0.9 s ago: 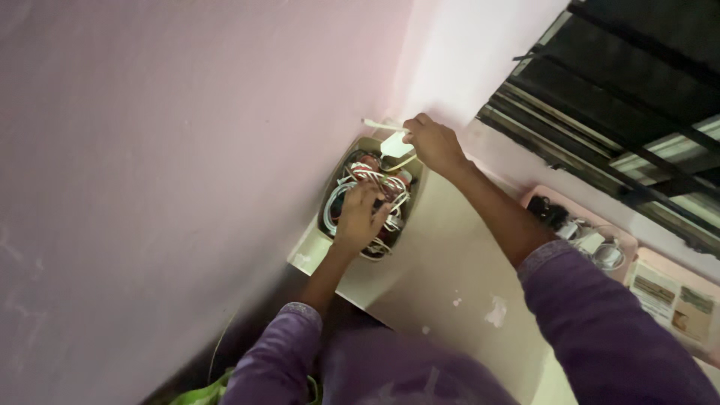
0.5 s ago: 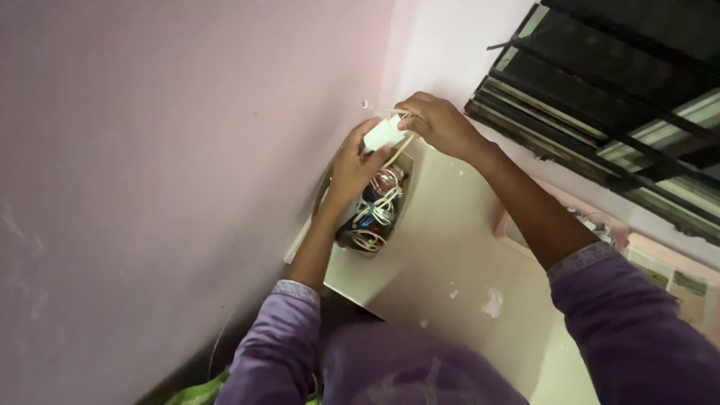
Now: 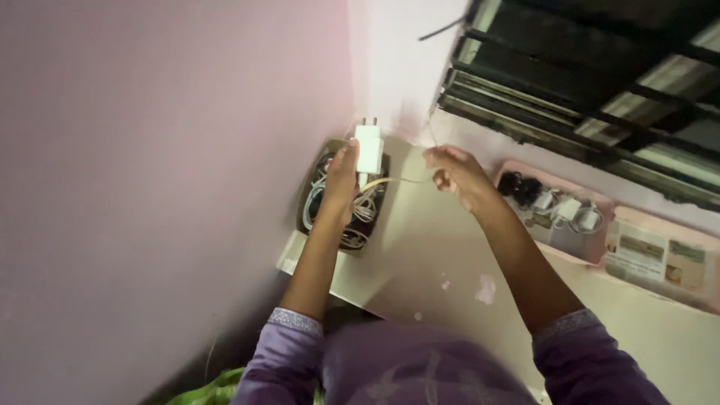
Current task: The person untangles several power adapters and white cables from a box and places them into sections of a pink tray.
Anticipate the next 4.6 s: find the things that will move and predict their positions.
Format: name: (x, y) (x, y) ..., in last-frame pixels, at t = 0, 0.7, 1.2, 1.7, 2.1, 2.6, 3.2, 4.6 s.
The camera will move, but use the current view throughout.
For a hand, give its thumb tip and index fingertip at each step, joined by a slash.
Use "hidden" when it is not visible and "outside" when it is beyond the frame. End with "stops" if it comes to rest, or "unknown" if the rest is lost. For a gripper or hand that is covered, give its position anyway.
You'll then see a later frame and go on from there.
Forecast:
white power adapter with cable: (368, 150) (485, 229) (496, 192) (509, 179) (526, 191) (525, 194) (514, 197) (541, 228)
left hand: (356, 142)/(370, 149) (484, 217)/(465, 216) (471, 182)/(481, 187) (502, 171)/(500, 174) (532, 187)/(513, 178) (531, 194)/(514, 186) (505, 188)/(519, 191) (533, 228)/(530, 208)
right hand: (430, 157)/(427, 157) (528, 174)/(519, 169) (524, 246)/(527, 239) (541, 237)/(539, 225) (544, 227)/(544, 219) (529, 227)/(539, 221) (546, 231)/(530, 221) (545, 240)/(537, 230)

